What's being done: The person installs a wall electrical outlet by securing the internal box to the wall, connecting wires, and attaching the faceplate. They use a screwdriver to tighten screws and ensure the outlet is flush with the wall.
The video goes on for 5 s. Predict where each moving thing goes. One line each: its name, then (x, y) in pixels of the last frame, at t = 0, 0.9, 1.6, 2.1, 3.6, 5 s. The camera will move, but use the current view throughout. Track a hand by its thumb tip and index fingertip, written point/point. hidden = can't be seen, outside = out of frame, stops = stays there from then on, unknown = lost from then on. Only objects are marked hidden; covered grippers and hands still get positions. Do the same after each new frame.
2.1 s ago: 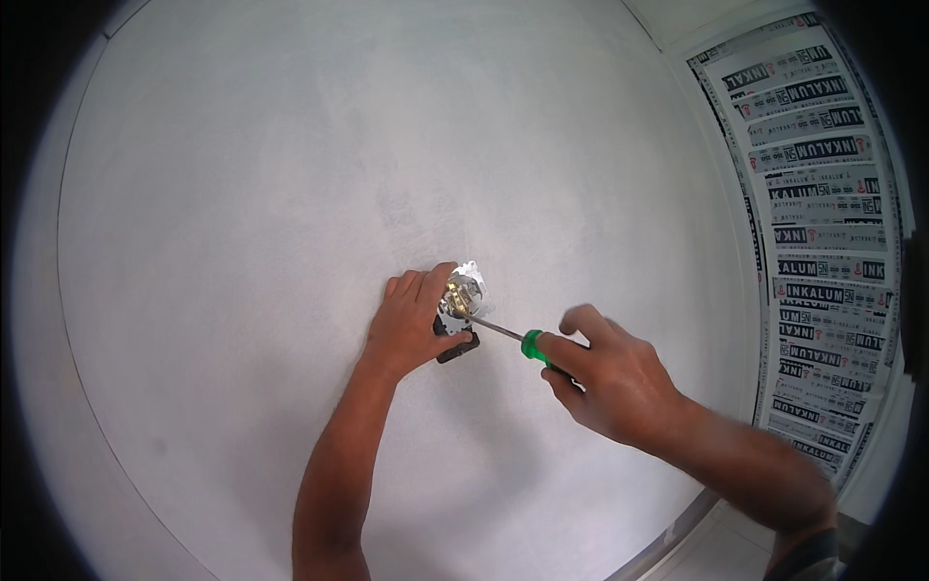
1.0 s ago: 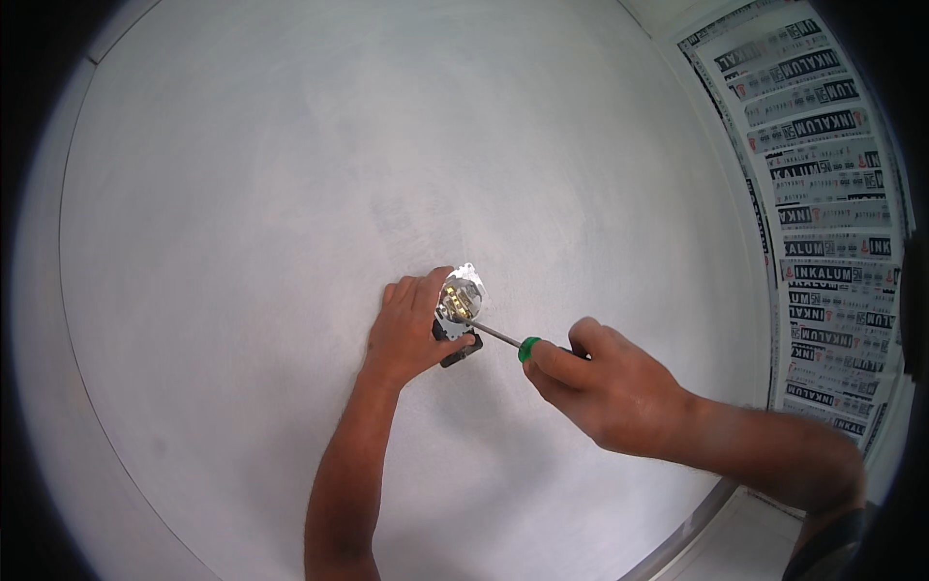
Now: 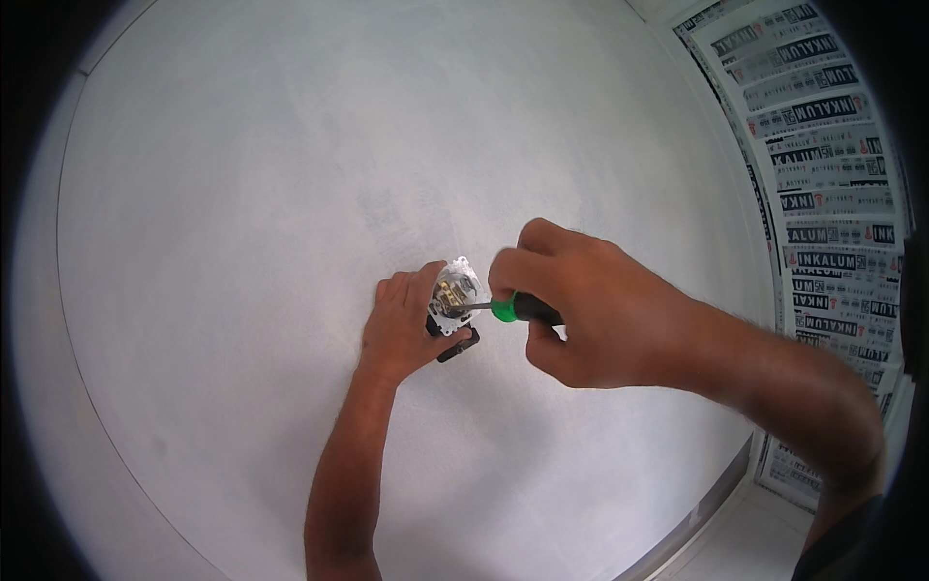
large green and black screwdriver: (505, 306) (484, 305) (500, 313) (499, 317) (506, 316) (744, 431)
left hand: (464, 337)/(440, 264) (465, 336)/(444, 268) (467, 328)/(446, 264) (470, 319)/(448, 265) (488, 315)/(448, 262) (469, 428)/(468, 414)
right hand: (539, 321)/(518, 301) (514, 329)/(512, 300) (526, 345)/(521, 311) (538, 337)/(528, 312) (549, 338)/(528, 318) (717, 448)/(721, 446)

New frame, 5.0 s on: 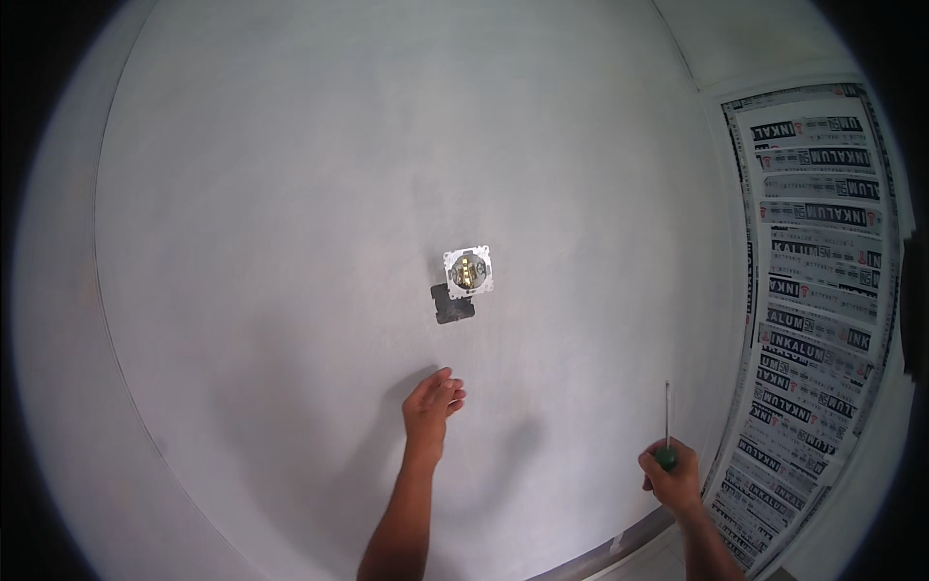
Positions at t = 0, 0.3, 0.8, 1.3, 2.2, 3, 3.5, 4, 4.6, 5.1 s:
large green and black screwdriver: (668, 449) (607, 358) (490, 269) (484, 268) (483, 281) (487, 275) (477, 269) (487, 283) (484, 282) (469, 281)
metal-framed outlet socket: (467, 272) (467, 272) (486, 263) (484, 265) (495, 287) (490, 280) (482, 270) (485, 280) (486, 277) (476, 282)
left hand: (448, 378)/(448, 369) (467, 360)/(474, 354) (467, 331)/(477, 312) (471, 320)/(490, 303) (489, 314)/(479, 288) (483, 303)/(468, 284) (478, 293)/(470, 277) (471, 306)/(473, 284) (482, 299)/(471, 275) (471, 309)/(475, 291)
right hand: (642, 455)/(646, 455) (579, 368)/(587, 359) (457, 276)/(489, 242) (457, 280)/(481, 243) (456, 300)/(487, 275) (458, 289)/(479, 268) (448, 286)/(468, 260) (457, 293)/(475, 274) (453, 288)/(473, 265) (441, 299)/(468, 283)

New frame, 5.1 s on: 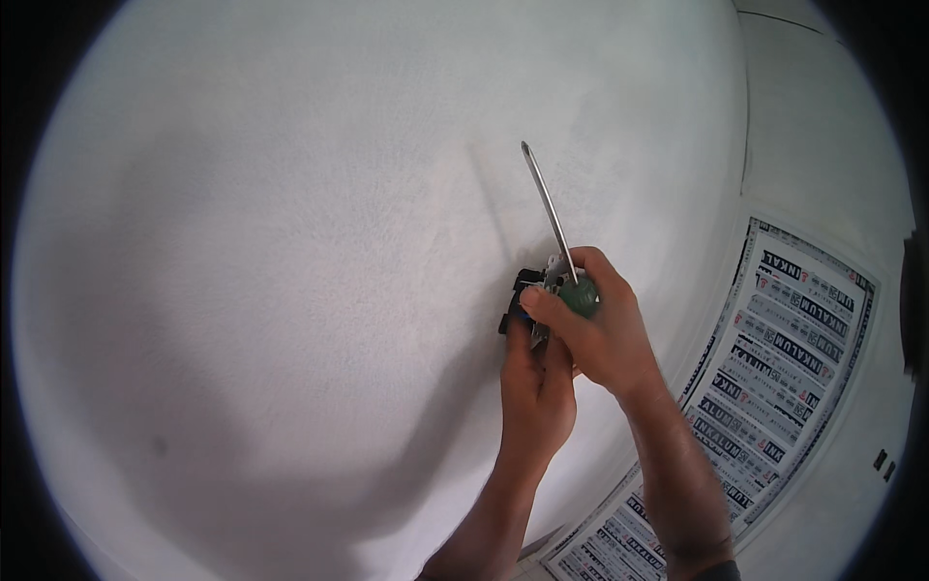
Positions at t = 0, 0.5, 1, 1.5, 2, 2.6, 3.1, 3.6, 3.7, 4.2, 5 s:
large green and black screwdriver: (576, 286) (598, 292) (597, 295) (603, 319) (578, 310) (580, 304) (568, 289) (565, 284) (564, 282) (558, 285) (572, 305)
metal-framed outlet socket: (553, 283) (562, 286) (563, 284) (538, 308) (531, 309) (531, 305) (520, 301) (511, 298) (511, 295) (509, 296) (521, 298)
left hand: (558, 328)/(555, 299) (562, 313)/(559, 288) (552, 355)/(537, 317) (507, 336)/(507, 297) (503, 328)/(513, 289) (504, 314)/(500, 287) (509, 300)/(490, 290) (472, 313)/(499, 261) (472, 316)/(505, 261) (470, 333)/(502, 261) (488, 336)/(508, 265)
right hand: (526, 295)/(551, 282) (546, 285)/(562, 273) (538, 289)/(564, 271) (555, 311)/(565, 286) (550, 307)/(547, 310) (555, 310)/(547, 313) (549, 302)/(540, 306) (541, 301)/(541, 301) (540, 299)/(540, 299) (538, 298)/(542, 301) (553, 311)/(556, 313)

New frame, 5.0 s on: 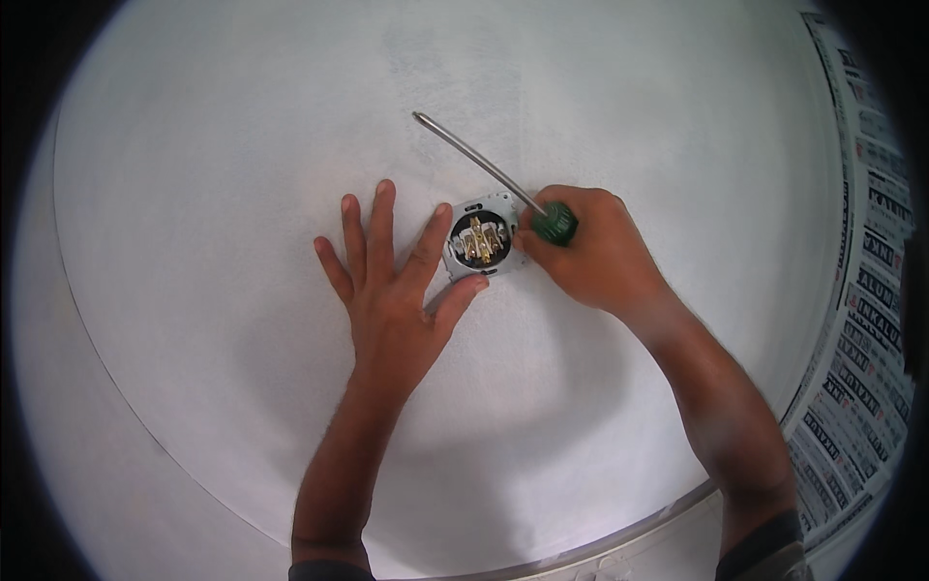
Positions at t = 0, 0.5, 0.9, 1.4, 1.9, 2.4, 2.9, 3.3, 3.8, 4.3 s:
large green and black screwdriver: (549, 218) (538, 216) (707, 505) (714, 485) (732, 426) (611, 308) (576, 307) (540, 272) (547, 280) (591, 270)
left hand: (475, 285)/(446, 217) (477, 280)/(450, 219) (489, 270)/(461, 209) (481, 271)/(452, 212) unknown
right hand: (522, 236)/(534, 235) (521, 233)/(536, 228) (689, 528)/(706, 505) outside (747, 467)/(772, 435) (648, 355)/(652, 318) (614, 357)/(609, 320) (601, 330)/(585, 283) (577, 307)/(589, 273) (596, 326)/(592, 289)

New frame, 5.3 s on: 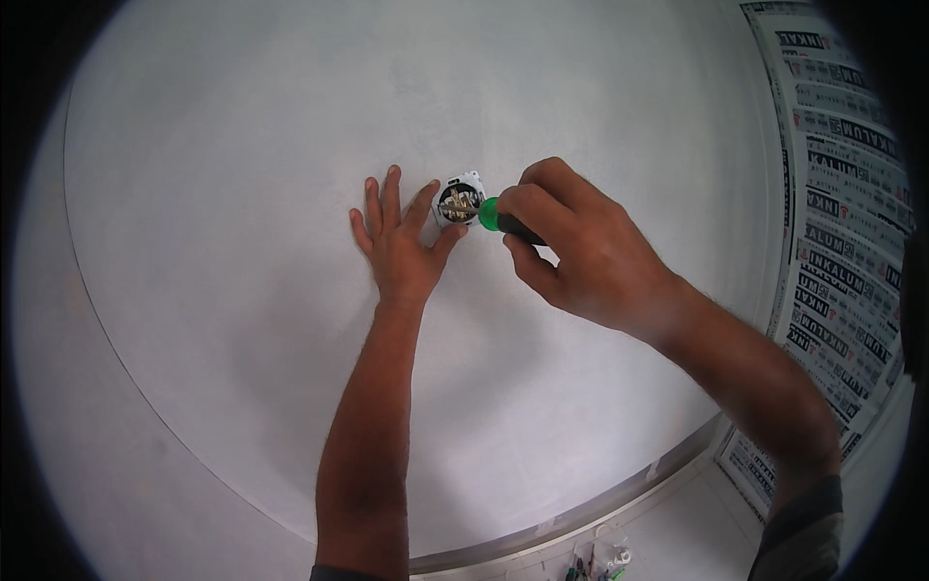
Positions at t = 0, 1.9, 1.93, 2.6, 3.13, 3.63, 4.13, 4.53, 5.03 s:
large green and black screwdriver: (492, 214) (478, 224) (475, 233) (467, 227) (461, 223) (472, 219) (471, 229) (506, 196) (666, 503)
metal-framed outlet socket: (459, 202) (459, 201) (457, 204) (443, 215) (449, 209) (453, 209) (453, 204) stops
right hand: (517, 237)/(513, 211) (494, 227)/(483, 205) (496, 230)/(483, 209) (473, 232)/(456, 202) (486, 238)/(476, 208) (493, 233)/(483, 202) (494, 239)/(476, 211) (539, 227)/(523, 193) (676, 511)/(681, 506)

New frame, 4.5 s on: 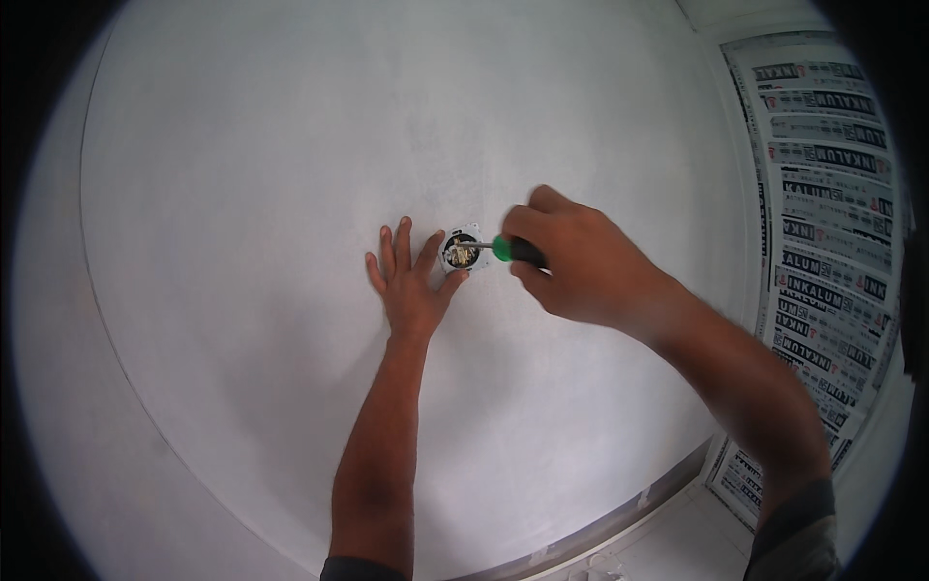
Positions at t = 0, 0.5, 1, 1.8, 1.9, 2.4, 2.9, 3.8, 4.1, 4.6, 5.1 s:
large green and black screwdriver: (502, 247) (653, 517) outside outside outside outside outside outside stops
left hand: (462, 277)/(439, 239) (446, 277)/(430, 232) (433, 265)/(416, 227) outside outside outside/(618, 580) (606, 553)/(601, 552) outside outside outside outside
right hand: (528, 272)/(516, 245) (664, 523)/(668, 519) outside outside outside outside outside outside stops

